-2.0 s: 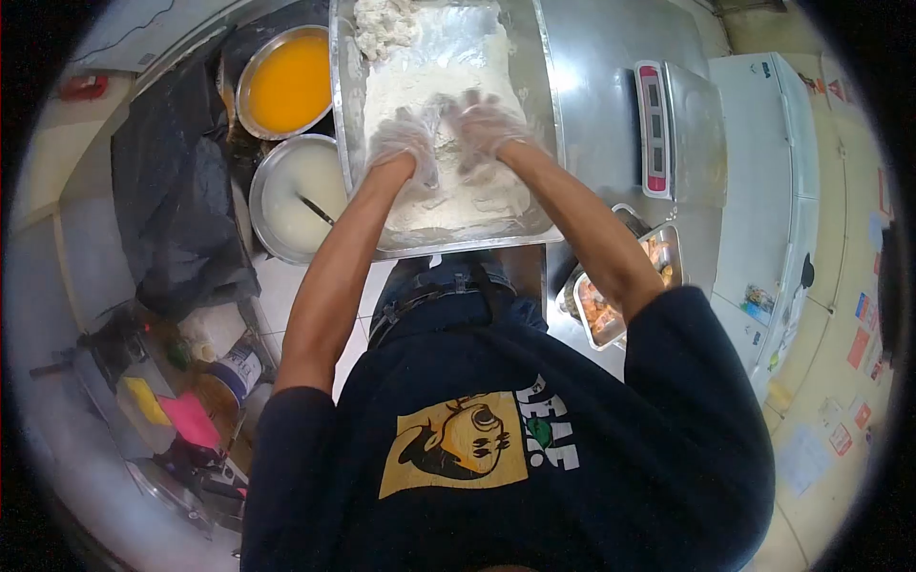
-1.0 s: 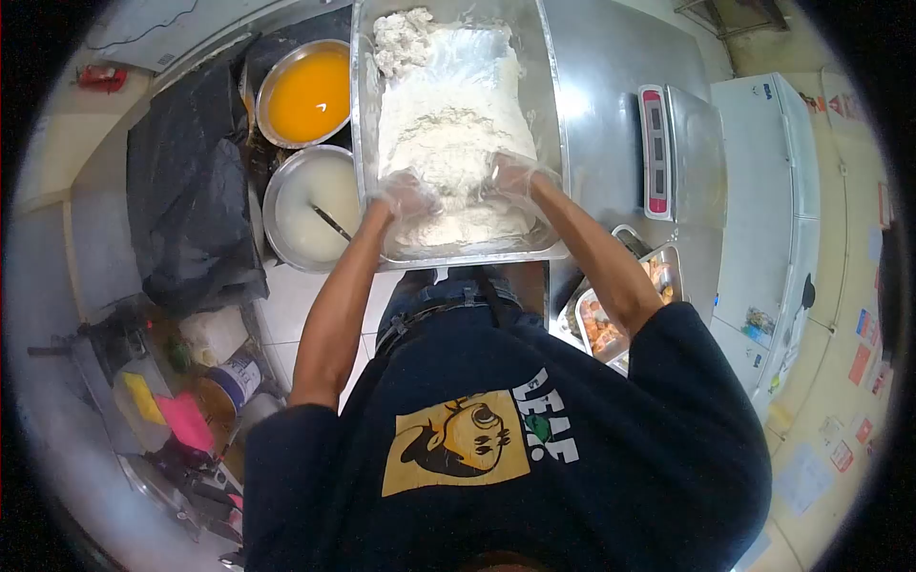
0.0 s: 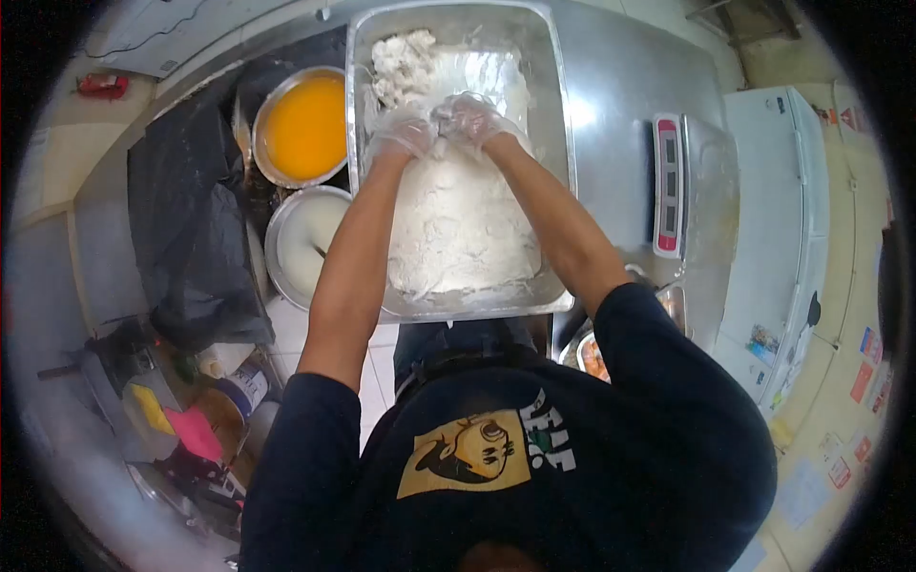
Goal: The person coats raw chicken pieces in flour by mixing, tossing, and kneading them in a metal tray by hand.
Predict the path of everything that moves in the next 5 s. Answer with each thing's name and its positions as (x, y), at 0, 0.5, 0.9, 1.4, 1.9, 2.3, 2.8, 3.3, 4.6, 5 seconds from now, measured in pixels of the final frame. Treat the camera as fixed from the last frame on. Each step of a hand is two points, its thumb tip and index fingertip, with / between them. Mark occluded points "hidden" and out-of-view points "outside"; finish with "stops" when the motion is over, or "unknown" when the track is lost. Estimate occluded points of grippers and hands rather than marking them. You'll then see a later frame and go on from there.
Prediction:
left hand: (430, 126)/(421, 124) (455, 272)/(441, 216) (452, 250)/(439, 231) (446, 254)/(440, 246) (458, 260)/(450, 221) (443, 263)/(428, 253) (429, 114)/(423, 113) (438, 218)/(424, 219) (450, 253)/(430, 238) (438, 251)/(419, 231)
right hand: (448, 124)/(451, 114) (491, 246)/(481, 212) (479, 233)/(480, 215) (478, 250)/(483, 247) (482, 259)/(493, 215) (491, 254)/(496, 236) (445, 67)/(444, 58) (464, 213)/(454, 200) (487, 225)/(490, 217) (501, 207)/(495, 193)

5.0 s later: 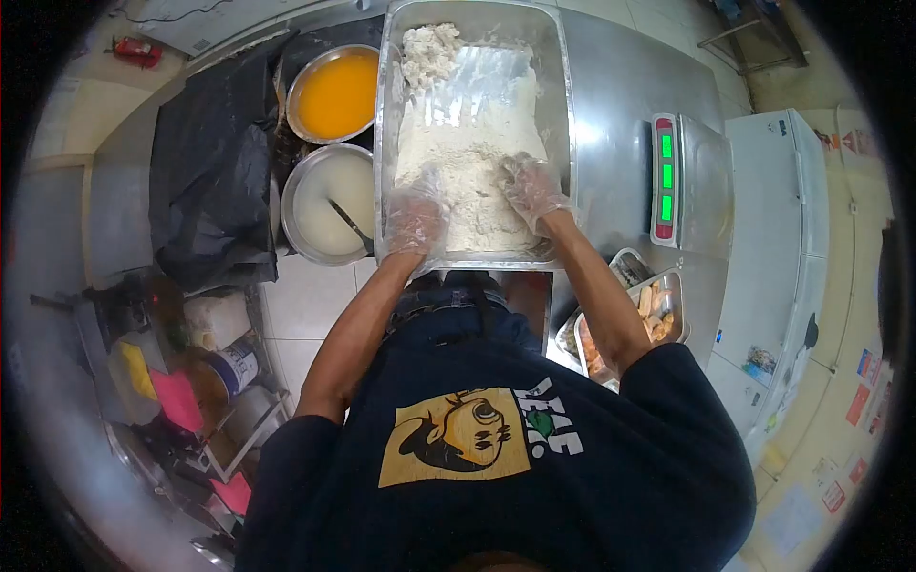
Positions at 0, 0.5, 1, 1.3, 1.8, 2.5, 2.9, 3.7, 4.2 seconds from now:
flour-coated chicken piece: hidden (504, 157) (486, 156) (496, 158) (503, 164) (486, 166) (482, 157) (469, 50) (469, 50)
flour-coated chicken piece: hidden hidden (431, 185) (445, 176) (451, 175) (462, 162) (468, 155) hidden hidden
left hand: (446, 208)/(430, 188) (435, 200)/(427, 193) (438, 199)/(431, 190) (444, 178)/(440, 171) (461, 169)/(453, 172) (465, 157)/(459, 142) (471, 149)/(478, 145) (457, 211)/(453, 207) (443, 183)/(442, 176)
right hand: (506, 177)/(503, 167) (498, 174)/(503, 157) (485, 167)/(485, 154) (508, 162)/(508, 158) (508, 156)/(507, 157) (483, 169)/(483, 160) (475, 159)/(475, 155) (474, 200)/(486, 194) (475, 173)/(476, 173)

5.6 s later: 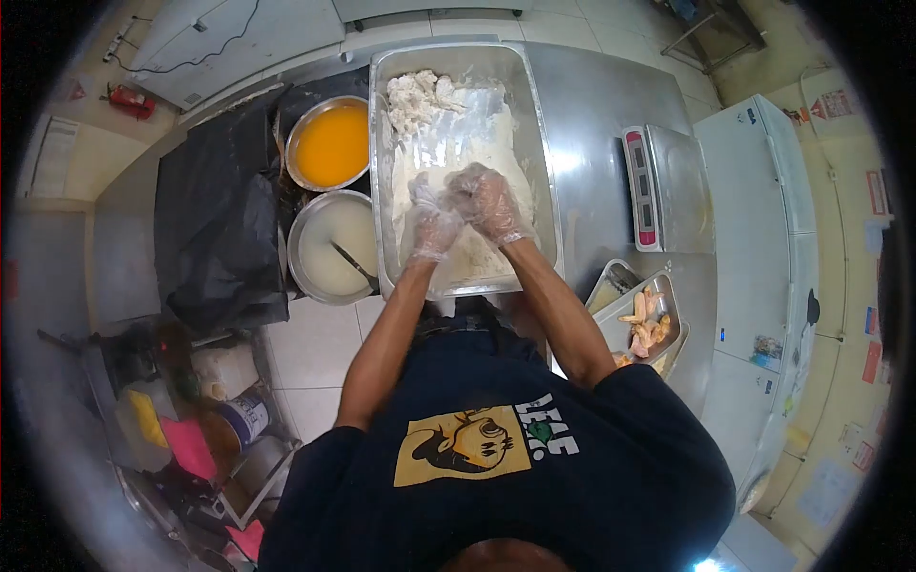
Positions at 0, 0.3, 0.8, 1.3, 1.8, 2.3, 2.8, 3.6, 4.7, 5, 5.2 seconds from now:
flour-coated chicken piece: (434, 192) (455, 192) hidden hidden hidden hidden hidden hidden hidden hidden hidden
flour-coated chicken piece: hidden hidden hidden (504, 224) (497, 211) (468, 220) (478, 202) (489, 92) stops
flour-coated chicken piece: hidden hidden hidden hidden (439, 228) (451, 226) (466, 205) (481, 114) stops
flour-coated chicken piece: hidden hidden hidden hidden hidden hidden hidden (510, 239) (501, 218) (494, 221) (480, 204)
flour-coated chicken piece: hidden hidden hidden hidden hidden hidden hidden hidden (465, 227) (453, 219) (460, 205)
left hand: (464, 207)/(436, 178) (487, 216)/(466, 181) (451, 243)/(439, 219) (428, 257)/(419, 252) (448, 226)/(442, 220) (468, 225)/(460, 225) (461, 199)/(458, 189) (462, 248)/(462, 236) (475, 231)/(471, 215) (469, 227)/(461, 206) (489, 226)/(470, 198)
right hand: (456, 198)/(454, 192) (465, 189)/(463, 185) (492, 183)/(505, 163) (498, 231)/(504, 220) (501, 215)/(504, 209) (469, 226)/(470, 216) (471, 203)/(473, 200) (506, 242)/(511, 235) (491, 228)/(498, 208) (485, 229)/(488, 218) (476, 217)/(476, 212)

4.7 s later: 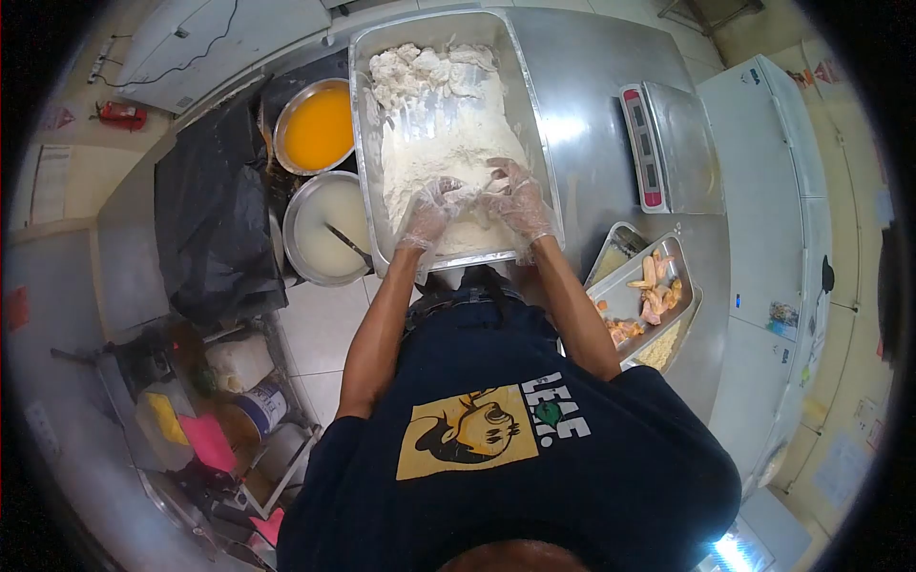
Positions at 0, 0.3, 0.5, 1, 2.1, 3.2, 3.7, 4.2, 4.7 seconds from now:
flour-coated chicken piece: (494, 184) (486, 188) (469, 171) (469, 70) (469, 70) (469, 70) hidden hidden hidden
flour-coated chicken piece: (455, 196) (443, 190) (449, 174) hidden hidden hidden hidden hidden hidden
flour-coated chicken piece: hidden hidden hidden hidden (502, 186) (468, 165) (468, 71) stops
left hand: (466, 200)/(461, 183) (461, 196)/(450, 176) (481, 194)/(459, 166) (445, 227)/(425, 200) (427, 231)/(421, 232) (476, 199)/(445, 168) (463, 230)/(461, 186) (469, 220)/(464, 200) (484, 193)/(478, 182)
right hand: (483, 195)/(488, 174) (476, 197)/(478, 185) (465, 185)/(465, 179) (484, 107)/(493, 105) (501, 195)/(500, 186) (463, 164)/(461, 163) (486, 220)/(498, 200) (493, 231)/(500, 221) (507, 215)/(511, 215)

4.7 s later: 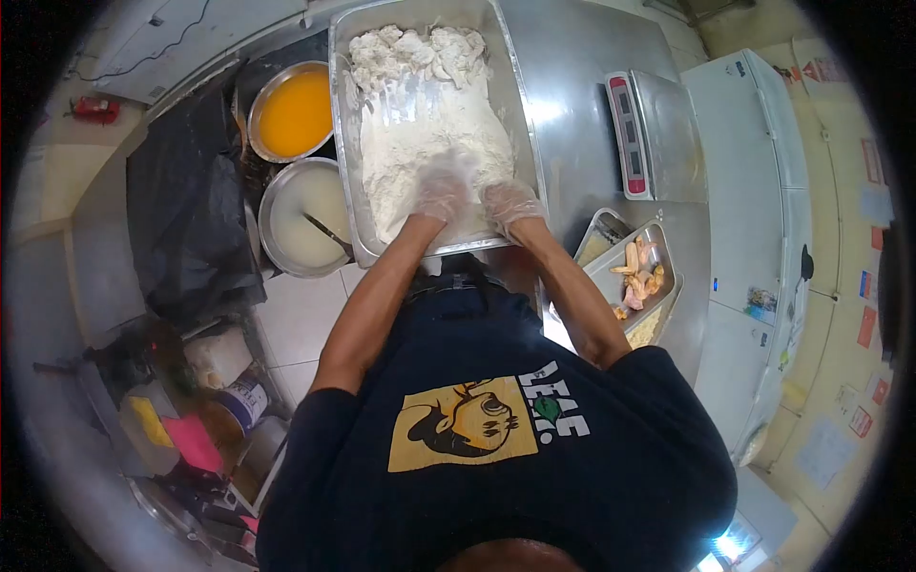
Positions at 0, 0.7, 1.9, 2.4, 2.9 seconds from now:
flour-coated chicken piece: hidden (460, 175) (457, 165) (442, 54) (442, 54)
left hand: (468, 179)/(462, 168) (451, 187)/(446, 157) (445, 172)/(439, 154) (440, 230)/(417, 173) (425, 220)/(417, 220)
right hand: (491, 201)/(495, 202) (478, 189)/(474, 156) (453, 161)/(453, 158) (450, 206)/(477, 177) (456, 189)/(449, 190)

